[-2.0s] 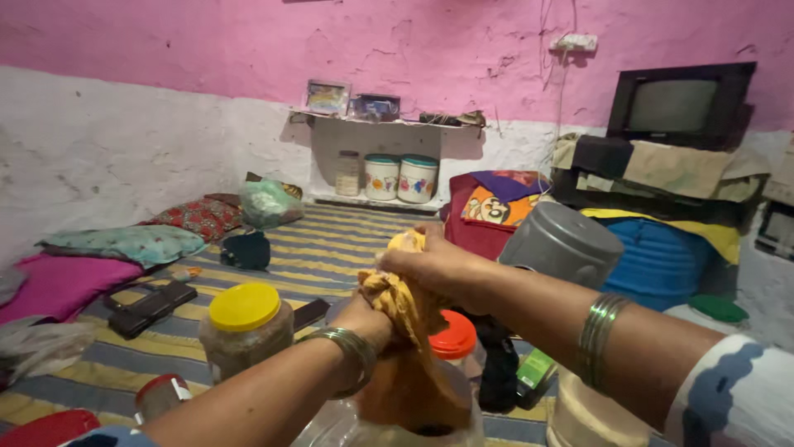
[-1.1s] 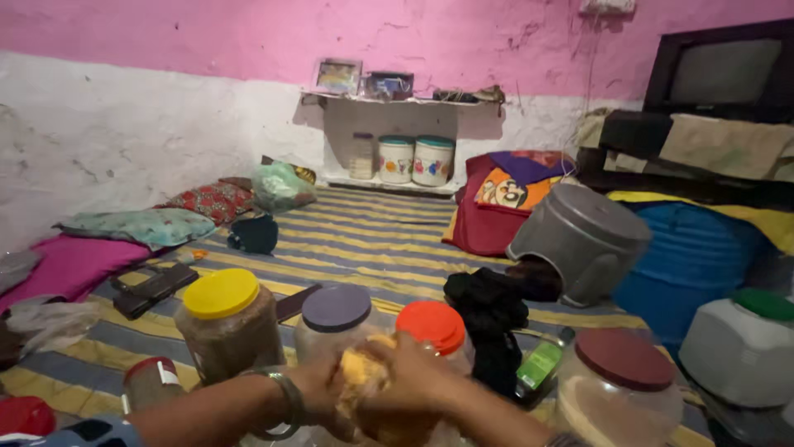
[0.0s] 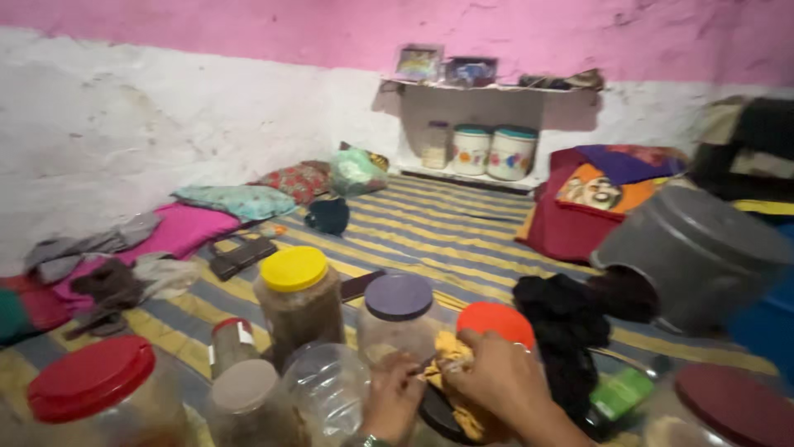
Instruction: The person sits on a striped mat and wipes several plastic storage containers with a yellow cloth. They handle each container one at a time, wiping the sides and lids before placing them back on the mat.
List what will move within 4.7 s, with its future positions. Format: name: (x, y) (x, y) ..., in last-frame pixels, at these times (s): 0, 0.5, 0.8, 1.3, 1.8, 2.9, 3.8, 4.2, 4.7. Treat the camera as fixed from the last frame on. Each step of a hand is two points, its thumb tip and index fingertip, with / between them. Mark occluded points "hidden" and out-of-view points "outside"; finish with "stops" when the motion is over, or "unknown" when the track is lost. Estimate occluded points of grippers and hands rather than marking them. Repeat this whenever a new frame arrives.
yellow cloth: (457, 379) (455, 361) (451, 364) (453, 394) (500, 385) (486, 379) (485, 413) (521, 437) (459, 424)
clear jar with dark grey lid: (449, 425) outside outside outside outside outside outside outside outside
left hand: (422, 380)/(416, 362) (405, 383)/(422, 367) (422, 399)/(424, 383) (414, 410)/(423, 392) (426, 404)/(434, 380) (421, 417)/(425, 392) (421, 422)/(428, 394) (459, 427)/(445, 400) (422, 418)/(414, 397)
right hand: (445, 366)/(461, 343) (419, 405)/(432, 347) (433, 369)/(447, 351) (428, 400)/(439, 388) (472, 399)/(486, 377) (443, 386)/(454, 355) (464, 410)/(480, 361) (511, 385)/(496, 388) (445, 426)/(452, 408)

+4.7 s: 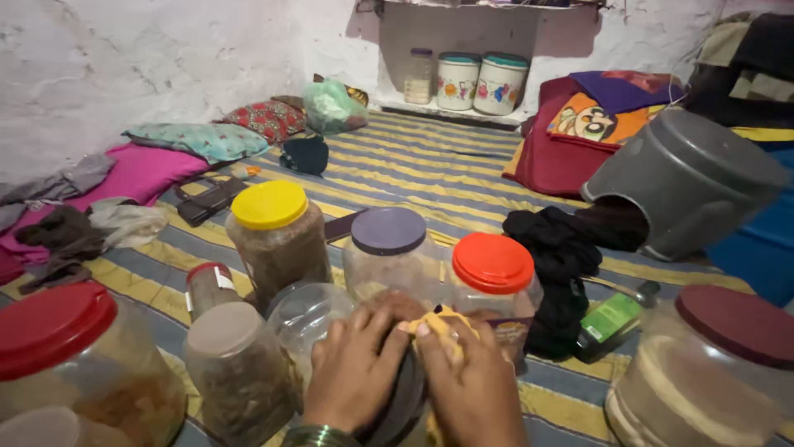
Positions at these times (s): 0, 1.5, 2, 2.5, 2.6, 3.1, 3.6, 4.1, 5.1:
yellow cloth: (444, 338) (551, 434) (577, 383) (514, 379) (520, 367) (519, 353) (523, 363) (516, 435) outside
clear jar with dark grey lid: (403, 404) outside (494, 416) (473, 413) (486, 414) (462, 417) (441, 420) (445, 422) (486, 433)
left hand: (404, 333)/(397, 314) (539, 412)/(451, 316) (522, 376)/(493, 299) (497, 330)/(470, 294) (492, 334)/(467, 295) (476, 335)/(455, 295) (440, 350)/(434, 315) (435, 350)/(416, 305) (485, 373)/(422, 307)
right hand: (429, 340)/(437, 323) (556, 383)/(536, 388) (600, 352)/(602, 347) (506, 346)/(513, 328) (507, 320)/(514, 309) (488, 346)/(493, 326) (462, 371)/(467, 341) (510, 386)/(514, 377) (571, 424)/(564, 433)

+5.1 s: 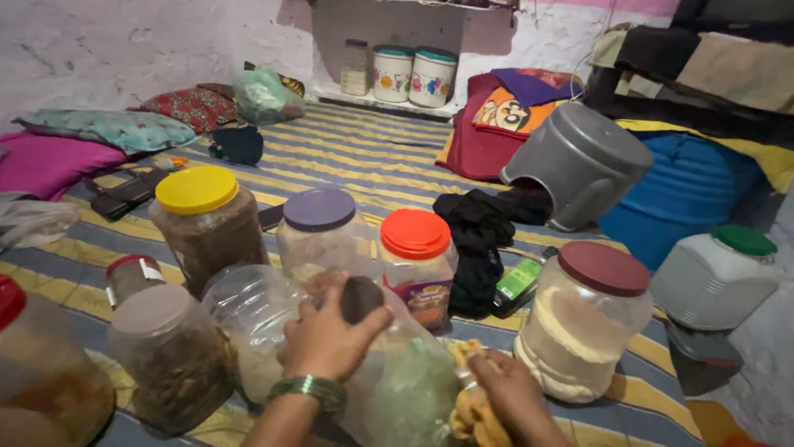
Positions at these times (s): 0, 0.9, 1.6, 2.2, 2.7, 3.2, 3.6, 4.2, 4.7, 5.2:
yellow cloth: (474, 397) (417, 314) (421, 303) (421, 344) (438, 355) (446, 355) (497, 377) (441, 322) (411, 317) (414, 322)
clear jar with dark grey lid: (395, 370) (399, 364) (394, 363) (381, 363) (388, 359) (390, 365) (442, 363) (381, 368) (392, 365) (395, 370)
left hand: (391, 318)/(339, 271) (413, 301)/(392, 271) (399, 309)/(387, 276) (386, 302)/(375, 269) (383, 302)/(372, 269) (380, 305)/(350, 267) (458, 360)/(443, 273) (407, 298)/(387, 261) (408, 305)/(388, 259) (407, 323)/(378, 270)
right hand: (474, 360)/(471, 370) (419, 286)/(426, 287) (417, 304)/(425, 290) (417, 333)/(424, 302) (437, 337)/(442, 327) (449, 350)/(455, 337) (504, 357)/(502, 360) (410, 341)/(417, 309) (412, 301)/(415, 285) (401, 292)/(410, 250)

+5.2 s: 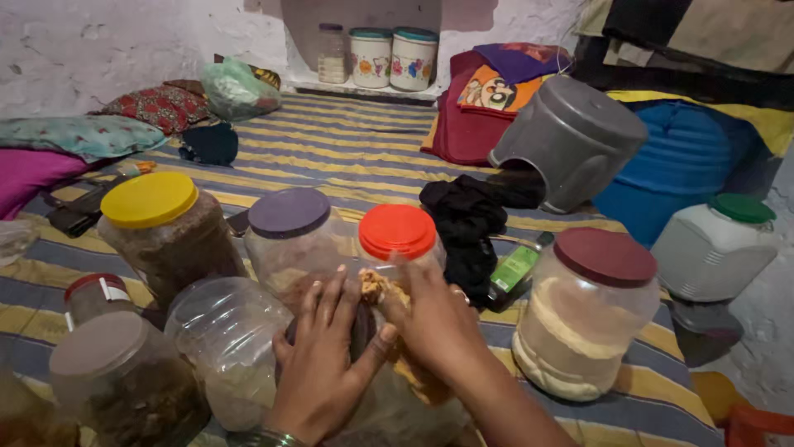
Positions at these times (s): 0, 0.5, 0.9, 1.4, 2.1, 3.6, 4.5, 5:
yellow cloth: (399, 333) (397, 320) (379, 322) (430, 375) (427, 365) (506, 348) (435, 276) (392, 316)
clear jar with dark grey lid: (378, 391) (374, 396) (362, 385) (371, 378) (368, 375) (445, 358) (389, 343) (369, 348)
left hand: (390, 336)/(356, 275) (391, 332)/(366, 267) (370, 319)/(347, 266) (357, 317)/(335, 275) (342, 323)/(312, 275) (453, 358)/(446, 267) (403, 261)/(385, 252) (358, 274)/(350, 260)
right hand: (382, 300)/(392, 251) (401, 338)/(398, 305) (381, 317)/(379, 293) (433, 352)/(435, 345) (425, 338)/(427, 331) (514, 296)/(510, 279) (416, 297)/(416, 268) (393, 278)/(379, 261)

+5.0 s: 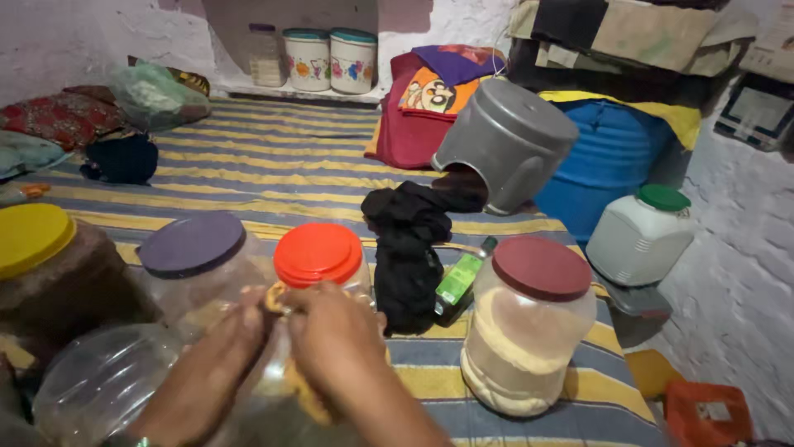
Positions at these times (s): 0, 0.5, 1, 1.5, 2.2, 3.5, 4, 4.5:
yellow cloth: (298, 360) (308, 383) (311, 350) (358, 410) (376, 402) (324, 399) (384, 399) (413, 358)
clear jar with dark grey lid: (275, 400) (282, 423) (255, 427) (278, 419) (287, 417) (265, 442) (305, 405) (358, 388)
left hand: (252, 316)/(253, 296) (282, 344)/(265, 311) (263, 331)/(256, 309) (251, 344)/(244, 305) (287, 351)/(245, 298) (293, 365)/(288, 290) (303, 358)/(303, 291) (379, 333)/(371, 276)
right hand: (296, 316)/(281, 296) (298, 329)/(301, 321) (283, 380)/(288, 336) (350, 370)/(358, 352) (376, 371)/(384, 358) (314, 330)/(319, 322) (391, 391)/(399, 374) (411, 355)/(417, 347)

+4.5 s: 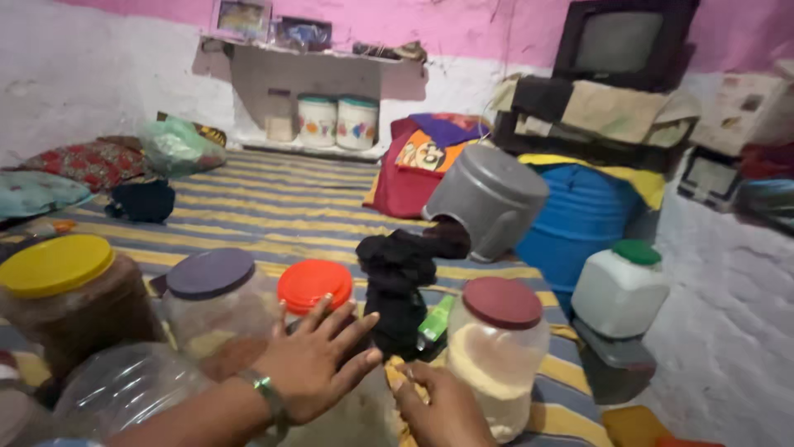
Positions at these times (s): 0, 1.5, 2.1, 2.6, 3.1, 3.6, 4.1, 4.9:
yellow cloth: (402, 391) (530, 310) (561, 348) (570, 361) (541, 315) (564, 329) (554, 344) (552, 325)
maroon-lidded jar of flour: (496, 354) (529, 326) (528, 361) (525, 384) (538, 373) (568, 362) (552, 385) (531, 389)
left hand: (374, 361)/(368, 314) (531, 366)/(489, 267) (512, 390)/(498, 299) (500, 413)/(505, 318) (535, 403)/(516, 324) (551, 401)/(523, 324) (560, 408)/(516, 321) (540, 394)/(536, 346)
right hand: (400, 387)/(406, 383) (521, 276)/(542, 286) (552, 298)/(571, 306) (556, 336)/(572, 337) (525, 321)/(538, 304) (548, 295)/(562, 306) (535, 311)/(559, 313) (525, 332)/(539, 305)

